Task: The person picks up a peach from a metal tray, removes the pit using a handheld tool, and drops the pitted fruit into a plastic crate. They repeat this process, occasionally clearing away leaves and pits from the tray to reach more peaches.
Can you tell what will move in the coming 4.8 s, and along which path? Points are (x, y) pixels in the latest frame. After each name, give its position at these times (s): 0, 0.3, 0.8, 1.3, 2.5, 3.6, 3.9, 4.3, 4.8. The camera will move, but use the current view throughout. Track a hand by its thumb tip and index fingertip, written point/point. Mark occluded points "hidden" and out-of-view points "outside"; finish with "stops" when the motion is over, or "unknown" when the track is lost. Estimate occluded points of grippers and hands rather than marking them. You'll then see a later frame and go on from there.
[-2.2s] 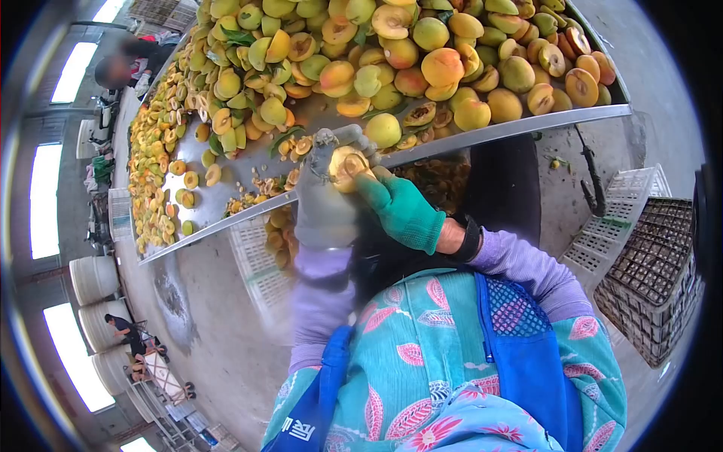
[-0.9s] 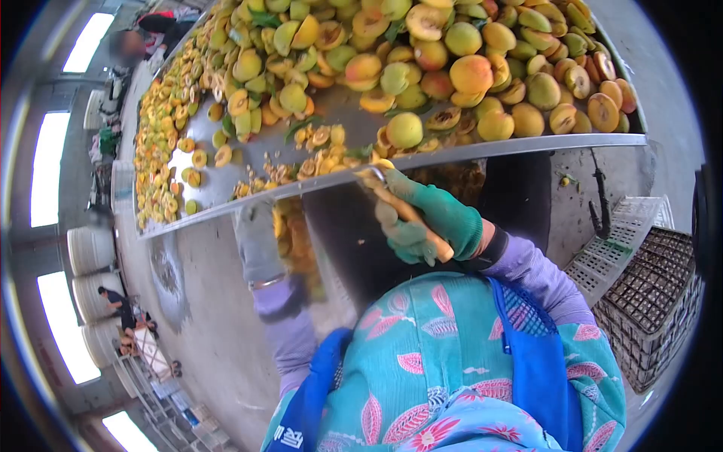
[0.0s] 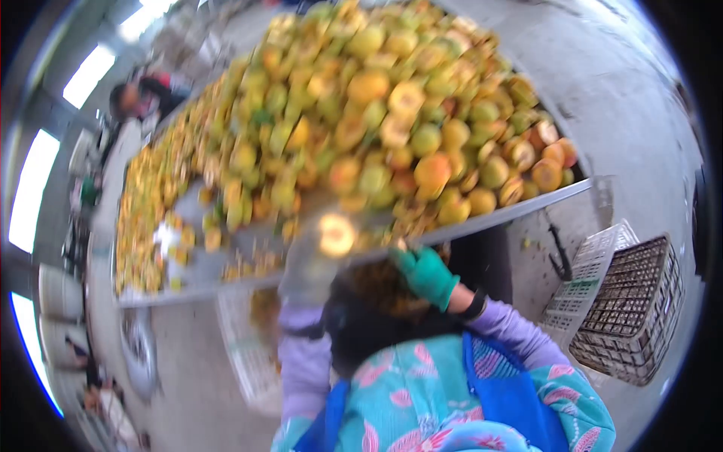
wooden-handled pitting tool: (402, 249) (361, 257) (378, 290) (383, 281) (420, 270) (342, 251) (354, 256) (366, 261) (377, 278)
yellow-green peach half: (336, 235) (340, 251) (355, 247) (373, 229) hidden hidden hidden hidden hidden
peach half: (352, 202) (352, 202) (352, 202) hidden hidden (332, 239) (348, 241) (360, 244) (364, 227)
left hand: (332, 233)/(336, 218) (340, 241)/(336, 232) (341, 235)/(347, 234) (368, 210)/(377, 219) (369, 207)/(356, 182) (304, 232)/(322, 219) (322, 229)/(337, 231) (348, 223)/(361, 229) (352, 202)/(367, 211)
right hand: (387, 267)/(388, 256) (356, 263)/(358, 263) (357, 268)/(351, 288) (371, 240)/(367, 276) (410, 231)/(399, 260) (335, 255)/(342, 260) (346, 265)/(351, 269) (355, 262)/(350, 267) (369, 239)/(362, 277)

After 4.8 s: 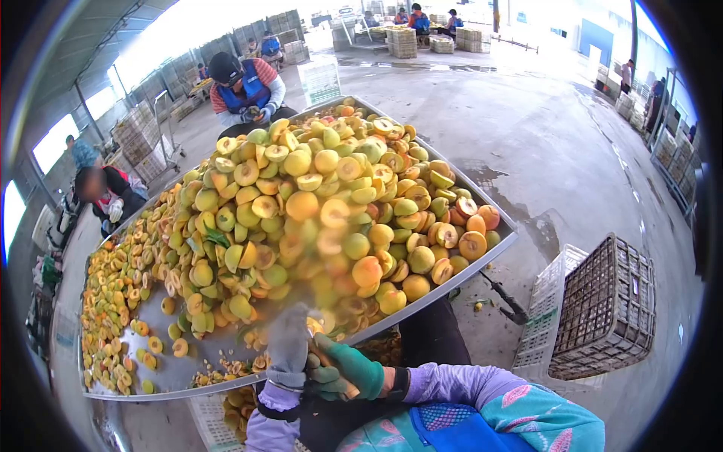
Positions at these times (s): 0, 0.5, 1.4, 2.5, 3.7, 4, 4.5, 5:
wooden-handled pitting tool: (330, 366) (329, 373) (309, 342) (313, 352) (321, 387) (359, 369) (318, 353) (322, 359)
peach half: (314, 328) (286, 344) hidden hidden hidden hidden hidden hidden
yellow-green peach half: hidden hidden (291, 352) (302, 343) (256, 381) hidden hidden hidden
peach half: hidden hidden hidden hidden (300, 339) (300, 339) (309, 345) (313, 348)
left hand: (299, 309)/(313, 315) (260, 331)/(280, 329) (284, 340)/(289, 329) (283, 339)/(293, 331) (251, 373)/(257, 365) (298, 337)/(280, 327) (309, 339)/(306, 328) (294, 335)/(303, 333)
right hand: (317, 336)/(317, 367) (316, 344)/(322, 373) (301, 339)/(309, 347) (309, 356)/(317, 366) (310, 367)/(320, 395) (347, 345)/(347, 366) (316, 356)/(324, 355) (313, 361)/(318, 367)

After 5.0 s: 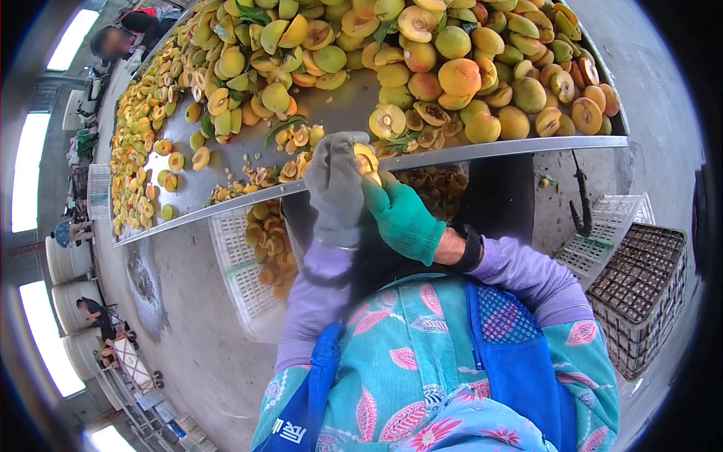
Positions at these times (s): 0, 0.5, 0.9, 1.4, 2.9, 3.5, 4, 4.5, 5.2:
wooden-handled pitting tool: (374, 182) (386, 218) (387, 226) (425, 220) (384, 174) (394, 225) (370, 219) (410, 191) (357, 158)
pale yellow peach half: (387, 121) (387, 121) (387, 121) (387, 121) (373, 156) (381, 152) (329, 166) hidden hidden
yellow-green peach half: (276, 97) (276, 97) (276, 97) (276, 97) (276, 97) (276, 97) (276, 97) (266, 68) (348, 139)
left hand: (341, 139)/(356, 138) (340, 131)/(358, 135) (359, 133)/(377, 144) (265, 179)/(265, 177) (360, 147)/(382, 132) (369, 115)/(389, 132) (294, 145)/(320, 142) (280, 94)/(266, 78) (314, 122)/(336, 116)
right hand: (360, 182)/(364, 191) (363, 172)/(360, 189) (365, 176)/(357, 209) (411, 176)/(407, 211) (376, 176)/(376, 184) (379, 165)/(368, 207) (359, 176)/(369, 224) (399, 148)/(390, 183) (351, 168)/(355, 172)

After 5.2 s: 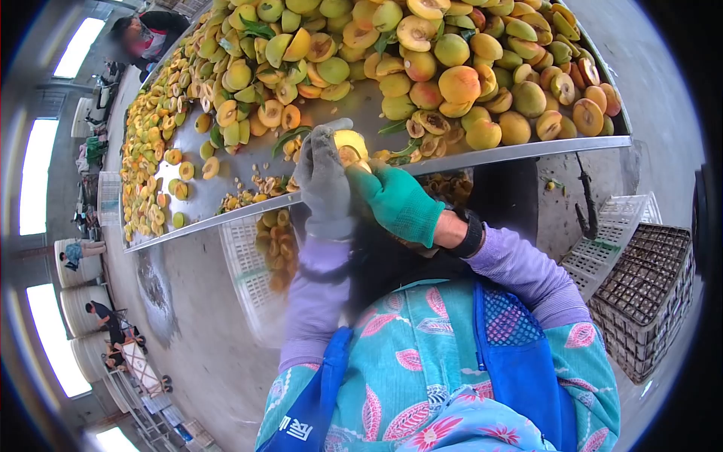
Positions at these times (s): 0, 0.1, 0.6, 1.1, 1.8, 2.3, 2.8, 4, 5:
wooden-handled pitting tool: (360, 167) (362, 170) (380, 207) (403, 200) (355, 176) (378, 230) (378, 233) (367, 185) (405, 207)
peach half: (270, 113) (270, 113) (270, 113) (274, 103) (345, 162) (361, 170) (296, 202) hidden hidden
orange peach half: (290, 116) (290, 116) (290, 116) (290, 116) (290, 116) (290, 116) (290, 116) (361, 169) hidden
left hand: (317, 134)/(338, 127) (322, 134)/(341, 128) (334, 137)/(363, 134) (283, 112)/(260, 105) (322, 148)/(337, 139) (348, 150)/(363, 154) (297, 187)/(319, 185) (329, 149)/(357, 143) (273, 118)/(264, 106)
right hand: (354, 177)/(358, 181) (349, 176)/(353, 181) (372, 166)/(364, 202) (386, 164)/(379, 196) (348, 181)/(356, 187) (362, 183)/(361, 216) (366, 197)/(378, 246) (357, 191)/(366, 195) (392, 170)/(390, 200)

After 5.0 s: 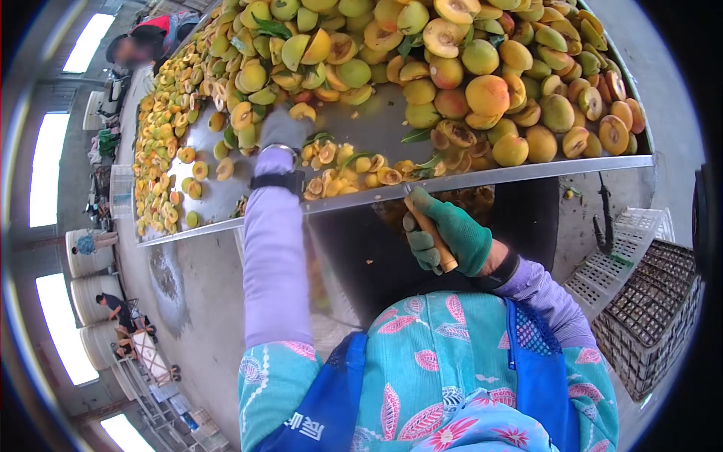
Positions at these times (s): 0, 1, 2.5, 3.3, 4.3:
wooden-handled pitting tool: (429, 229) (397, 203) (413, 250) (399, 250) (435, 148)
peach half: (302, 113) (388, 181) (406, 182) (375, 180) hidden
bunch of pits and leaves: (342, 168) (342, 168) (342, 168) (342, 168) (408, 148)
left hand: (290, 121)/(280, 108) (358, 169)/(378, 157) (394, 153)/(406, 161) (347, 159)/(381, 161) (382, 145)/(388, 130)
right hand: (417, 190)/(414, 222) (393, 208)/(386, 209) (397, 198)/(396, 238) (393, 198)/(389, 251) (422, 155)/(414, 144)

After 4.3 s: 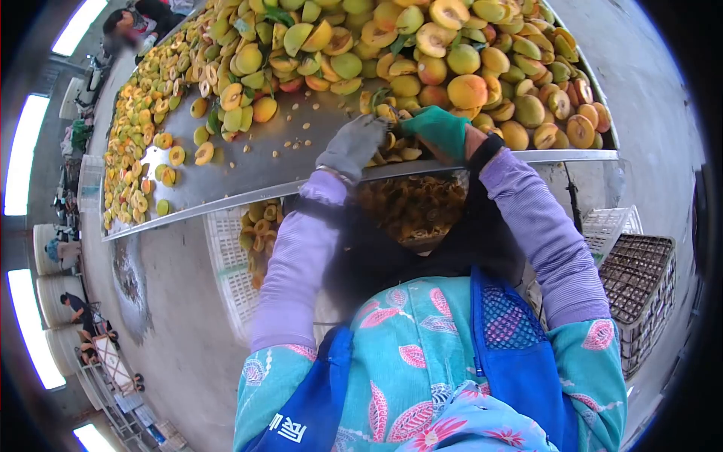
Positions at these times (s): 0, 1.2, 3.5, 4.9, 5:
wooden-handled pitting tool: (420, 133) (408, 130) (638, 181) (410, 163) (409, 160)
bunch of pits and leaves: (394, 133) (403, 175) hidden hidden hidden
left hand: (366, 134)/(372, 122) (387, 156)/(398, 136) (342, 103)/(312, 71) (374, 134)/(391, 116) (378, 137)/(385, 113)
right hand: (408, 139)/(401, 130) (405, 148)/(400, 139) (635, 158)/(635, 160) (406, 172)/(419, 167) (401, 171)/(414, 167)

